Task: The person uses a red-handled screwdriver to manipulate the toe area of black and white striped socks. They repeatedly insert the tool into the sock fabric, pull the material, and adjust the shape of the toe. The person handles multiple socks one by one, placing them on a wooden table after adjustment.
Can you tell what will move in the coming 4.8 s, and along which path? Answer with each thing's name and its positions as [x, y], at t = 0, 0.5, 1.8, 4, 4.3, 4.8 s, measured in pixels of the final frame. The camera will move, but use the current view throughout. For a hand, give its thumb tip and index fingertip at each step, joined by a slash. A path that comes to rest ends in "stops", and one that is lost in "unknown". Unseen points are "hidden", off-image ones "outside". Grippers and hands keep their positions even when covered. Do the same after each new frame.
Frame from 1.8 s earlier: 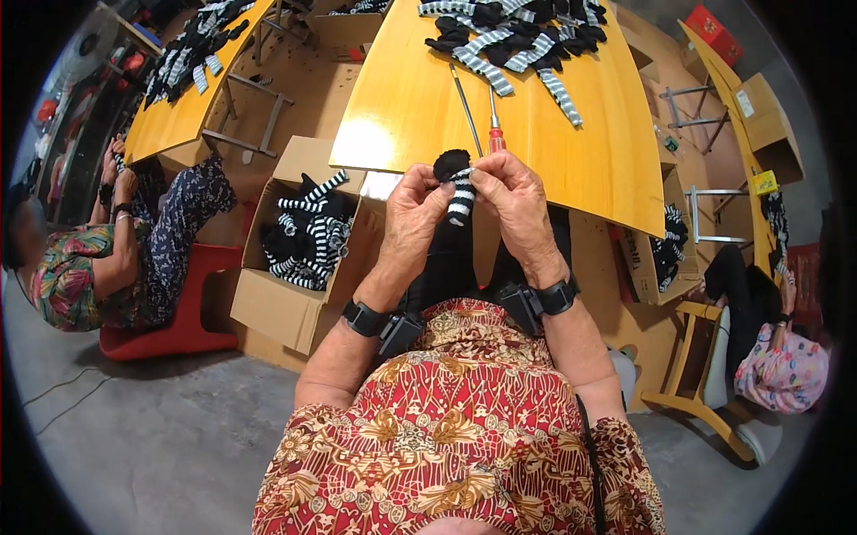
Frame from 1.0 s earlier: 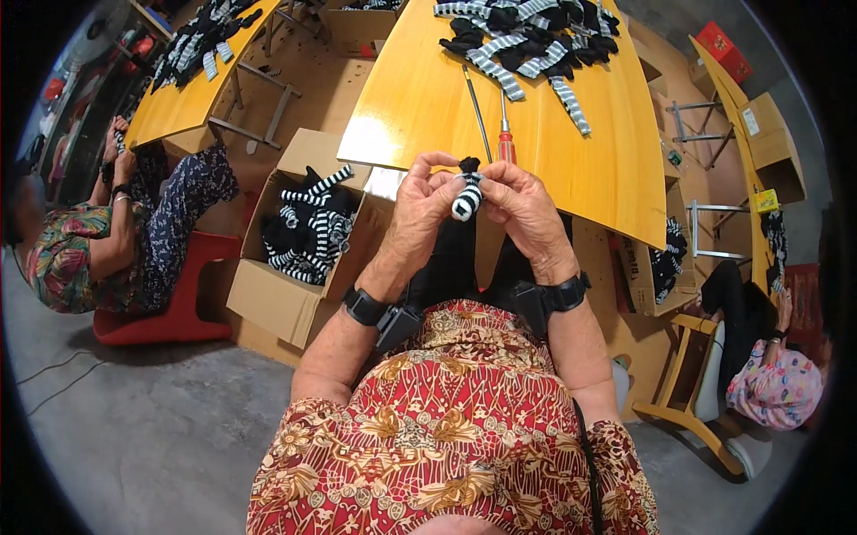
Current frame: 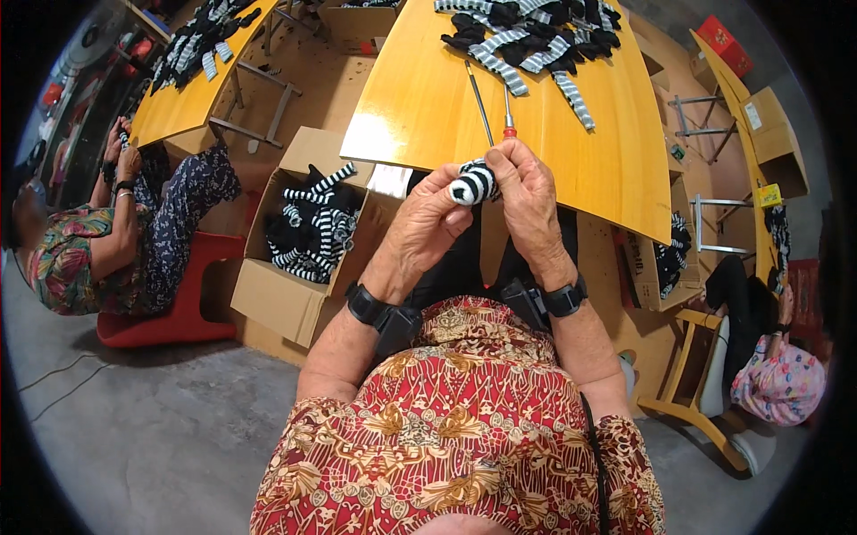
black and white striped sock: [474, 183] [499, 180] [455, 170] [470, 78] [487, 82] [472, 109]
red-handled screwdriver: [509, 123] [509, 123] [509, 123] [541, 203] [558, 209] [578, 229]
left hand: [461, 173]/[470, 172] [488, 191]/[478, 139] [438, 143]/[463, 141] [482, 72]/[491, 55] [497, 93]/[500, 70] [495, 113]/[513, 94]
right hand: [490, 155]/[488, 170] [477, 179]/[480, 172] [453, 185]/[453, 177] [558, 242]/[553, 206] [574, 251]/[567, 217] [604, 258]/[585, 228]

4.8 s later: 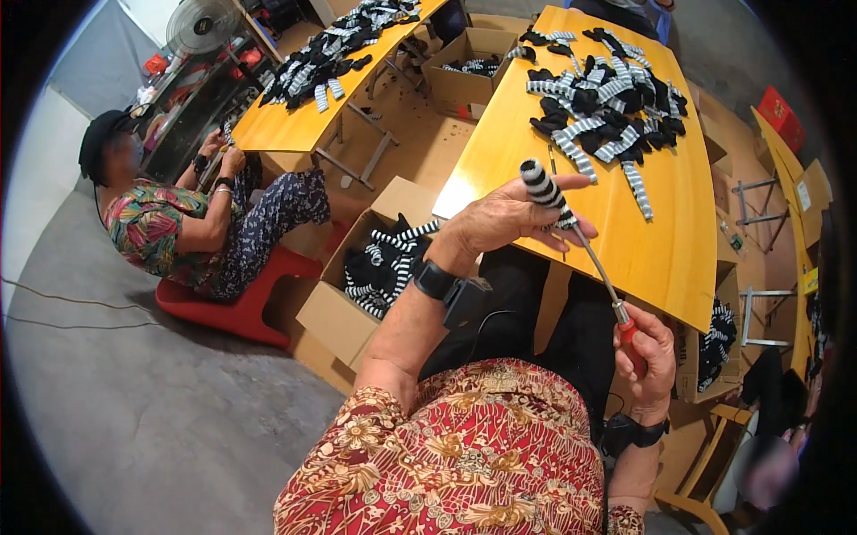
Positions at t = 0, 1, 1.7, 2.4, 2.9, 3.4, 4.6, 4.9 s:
black and white striped sock: [546, 193] [565, 172] [580, 155] [610, 179] [565, 175] [554, 164] [576, 183] [557, 193]
red-handled screwdriver: [616, 302] [616, 300] [609, 294] [616, 284] [598, 283] [595, 283] [599, 264] [588, 266]
left hand: [563, 199]/[581, 183] [559, 175]/[578, 157] [570, 169]/[580, 164] [606, 203]/[604, 202] [534, 120]/[570, 118] [522, 115]/[553, 112] [603, 178]/[606, 166] [545, 139]/[567, 138]
right hand: [638, 332]/[627, 306] [620, 340]/[614, 294] [607, 331]/[606, 286] [602, 321]/[612, 279] [596, 327]/[603, 283] [594, 331]/[598, 287] [598, 294]/[602, 251] [586, 299]/[596, 255]

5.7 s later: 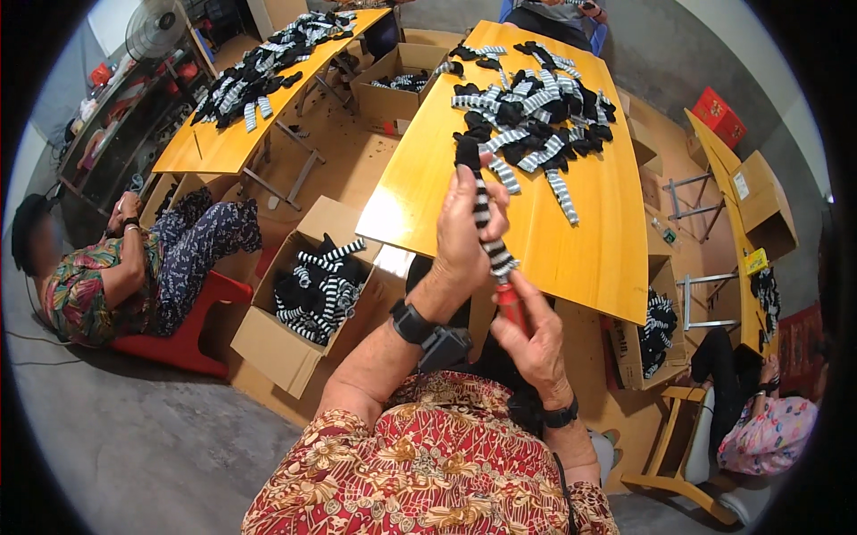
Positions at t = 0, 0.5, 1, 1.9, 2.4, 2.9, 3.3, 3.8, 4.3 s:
black and white striped sock: [483, 211] [481, 196] [456, 211] [480, 187] [496, 181] [453, 176] [494, 196] [475, 207] [499, 213]
red-handled screwdriver: [506, 290] [517, 290] [489, 280] [511, 273] [513, 275] [515, 260] [531, 280] [508, 298] [537, 300]
left hand: [463, 167]/[494, 161] [488, 171]/[518, 168] [434, 165]/[455, 163] [465, 167]/[469, 165] [482, 177]/[483, 185] [445, 172]/[446, 183] [476, 191]/[479, 192] [453, 166]/[452, 159] [450, 176]/[447, 135]
right hand: [501, 319]/[508, 280] [513, 307]/[522, 275] [498, 309]/[498, 275] [516, 310]/[522, 274] [513, 310]/[523, 274] [530, 294]/[529, 258] [533, 297]/[538, 268] [515, 327]/[520, 290] [543, 323]/[538, 283]

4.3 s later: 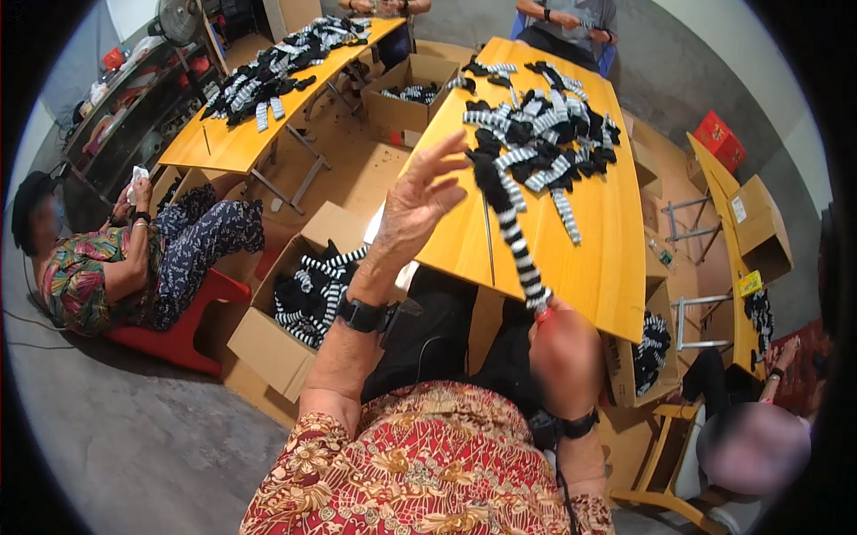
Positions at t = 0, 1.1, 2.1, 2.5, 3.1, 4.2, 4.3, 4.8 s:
black and white striped sock: [510, 227] [517, 258] [494, 241] [507, 232] [495, 237] [511, 239] [512, 237] [497, 226]
red-handled screwdriver: [542, 313] [539, 336] [520, 326] [524, 320] [528, 325] [536, 329] [538, 328] [530, 319]
left hand: [468, 189]/[468, 150] [477, 204]/[477, 182] [462, 195]/[459, 180] [474, 205]/[469, 191] [468, 200]/[471, 188] [473, 196]/[472, 167] [473, 197]/[472, 179] [447, 188]/[456, 168]
right hand: [548, 334]/[544, 296] [538, 359]/[539, 322] [524, 355]/[528, 321] [525, 354]/[531, 320] [533, 355]/[535, 321] [533, 343]/[545, 310] [534, 345]/[546, 311] [531, 348]/[539, 313]

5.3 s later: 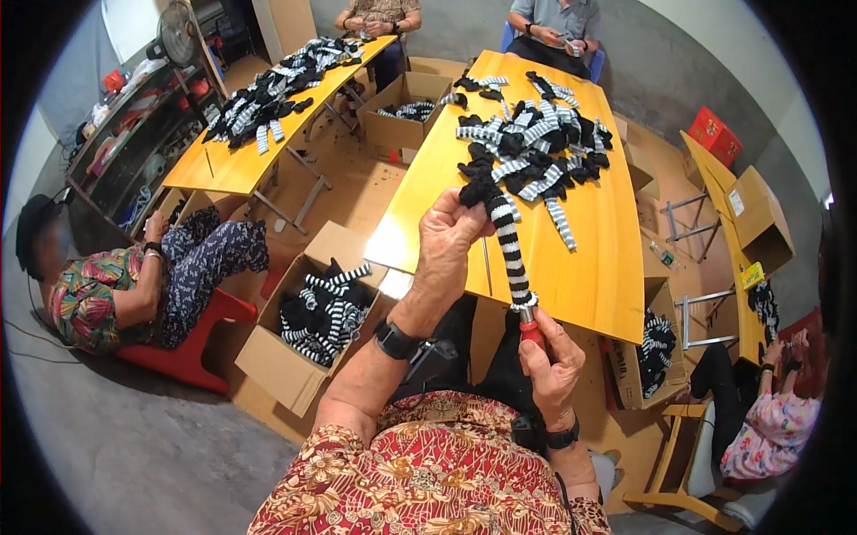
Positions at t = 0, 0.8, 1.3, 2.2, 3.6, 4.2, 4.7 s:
black and white striped sock: [508, 234] [499, 232] [472, 260] [485, 267] [502, 243] [512, 248] [502, 261]
red-handled screwdriver: [526, 318] [524, 310] [509, 330] [518, 328] [528, 320] [524, 329] [548, 330]
left hand: [479, 207]/[479, 192] [443, 185]/[465, 175] [446, 195]/[478, 191] [463, 221]/[463, 217] [468, 202]/[468, 196] [490, 217]/[494, 211] [482, 211]/[493, 214]
right hand: [525, 346]/[533, 313] [529, 333]/[533, 302] [516, 353]/[521, 320] [522, 348]/[525, 322] [528, 333]/[536, 307] [518, 343]/[531, 316] [556, 341]/[550, 309]

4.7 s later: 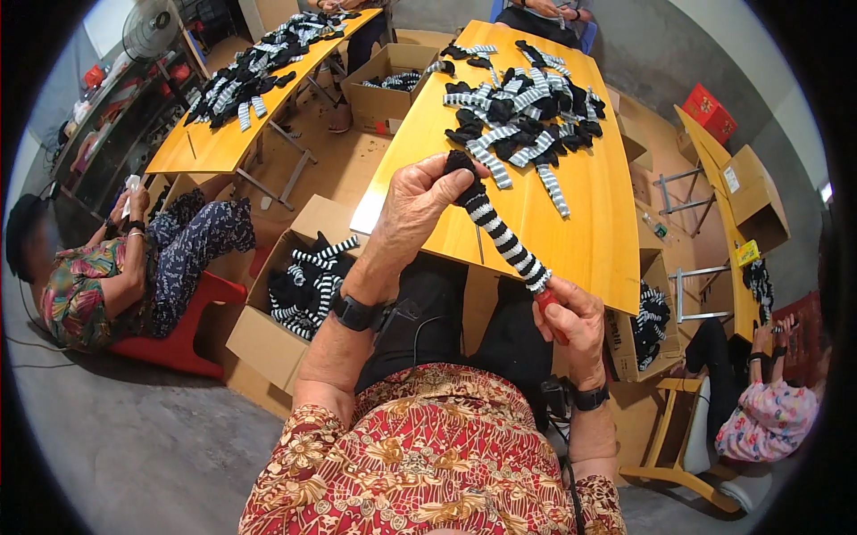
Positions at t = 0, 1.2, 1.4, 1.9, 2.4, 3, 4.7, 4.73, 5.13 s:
black and white striped sock: [493, 223] [485, 220] [482, 242] [488, 236] [487, 234] [479, 213] [485, 251] [485, 249] [490, 241]
red-handled screwdriver: [544, 297] [533, 302] [535, 317] [534, 311] [534, 310] [526, 295] [531, 327] [530, 326] [518, 325]
left hand: [470, 171]/[483, 174] [448, 181]/[451, 148] [439, 204]/[447, 176] [442, 195]/[445, 178] [436, 181]/[440, 163] [438, 183]/[440, 169] [433, 202]/[431, 191] [434, 201]/[432, 190] [440, 196]/[438, 189]
right hand: [552, 309]/[545, 275] [537, 318]/[531, 276] [550, 326]/[534, 290] [541, 334]/[535, 295] [541, 331]/[535, 293] [533, 321]/[528, 282] [529, 337]/[523, 302] [528, 336]/[523, 301] [518, 332]/[516, 297]

